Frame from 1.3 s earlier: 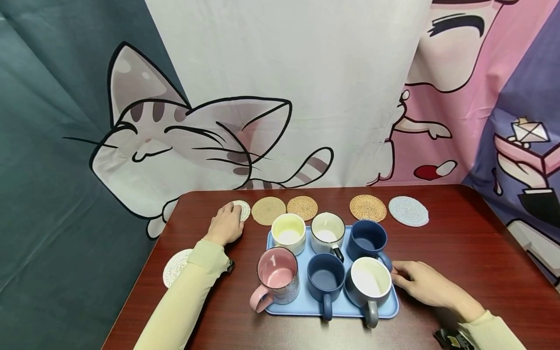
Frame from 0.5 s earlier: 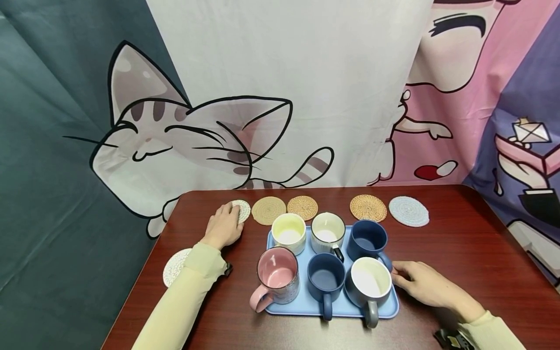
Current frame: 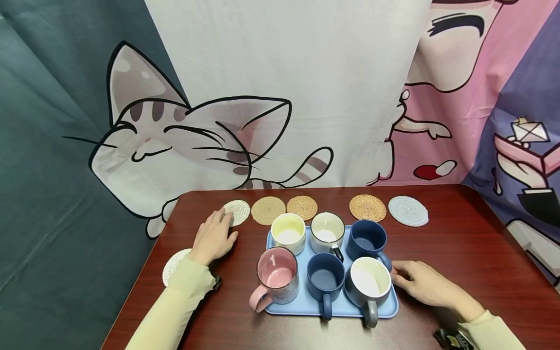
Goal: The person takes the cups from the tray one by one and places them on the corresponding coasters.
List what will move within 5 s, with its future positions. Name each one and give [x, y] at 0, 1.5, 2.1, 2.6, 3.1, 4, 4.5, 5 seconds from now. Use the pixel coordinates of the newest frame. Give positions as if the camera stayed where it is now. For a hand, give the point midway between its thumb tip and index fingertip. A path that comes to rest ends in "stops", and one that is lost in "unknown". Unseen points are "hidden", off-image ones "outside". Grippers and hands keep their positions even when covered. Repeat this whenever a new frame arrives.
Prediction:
white woven coaster: [181, 268] [184, 268] [198, 264] [215, 255] [225, 250] stops
left hand: [231, 223] [192, 270] [204, 267] [220, 260] [231, 254] [232, 251] [235, 256] [251, 276]

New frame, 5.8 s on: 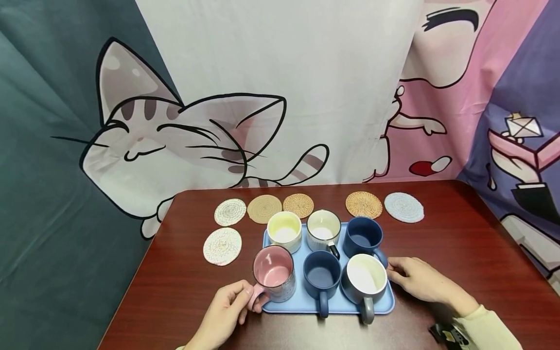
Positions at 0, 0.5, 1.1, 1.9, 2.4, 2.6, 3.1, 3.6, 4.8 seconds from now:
pink patterned mug: [274, 273] [274, 274] [275, 274] [276, 275] [276, 274] [275, 273] [272, 275] [255, 268] [222, 215]
left hand: [251, 301] [256, 302] [256, 304] [256, 298] [260, 289] [258, 287] [243, 290] [220, 281] [191, 225]

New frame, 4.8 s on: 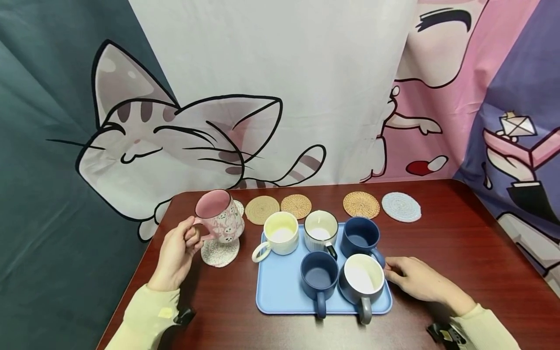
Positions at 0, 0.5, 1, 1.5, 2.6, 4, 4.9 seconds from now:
pink patterned mug: [220, 216] [222, 204] stops
left hand: [188, 227] [201, 208] [203, 204] [203, 206] [197, 208] [255, 245] [261, 252]

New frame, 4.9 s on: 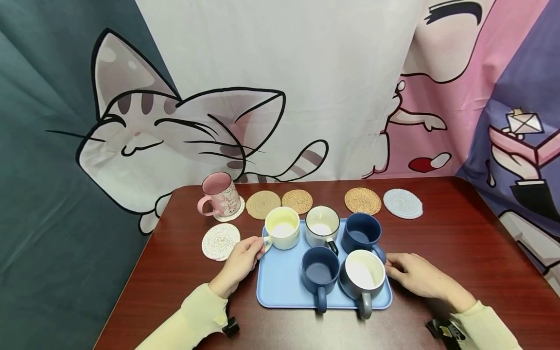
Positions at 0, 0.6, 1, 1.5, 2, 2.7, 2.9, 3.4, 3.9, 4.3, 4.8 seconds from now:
pale yellow mug: [283, 227] [282, 228] [282, 228] [277, 221] [268, 203] [261, 195] stops
left hand: [262, 247] [260, 246] [260, 245] [254, 238] [249, 221] [246, 211] stops

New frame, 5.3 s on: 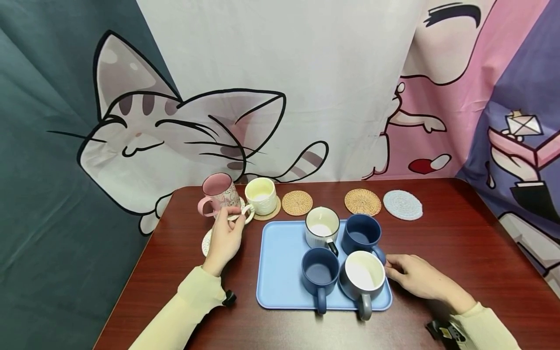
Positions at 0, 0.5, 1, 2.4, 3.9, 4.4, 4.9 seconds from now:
dark blue mug: [320, 272] [320, 272] [320, 272] [317, 271] [298, 266] [273, 252] [245, 240]
left hand: [240, 214] [259, 233] [288, 274] [321, 310] [277, 283] [251, 270] [223, 260]

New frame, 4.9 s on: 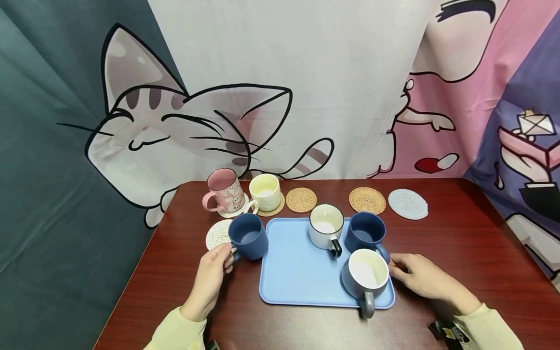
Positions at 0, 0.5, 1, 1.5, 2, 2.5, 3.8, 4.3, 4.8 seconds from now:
dark blue mug: [248, 236] [230, 227] [219, 224] stops
left hand: [227, 255] [210, 245] [201, 242] [201, 242] [203, 244] [202, 243] [216, 243] [278, 253] [320, 253]

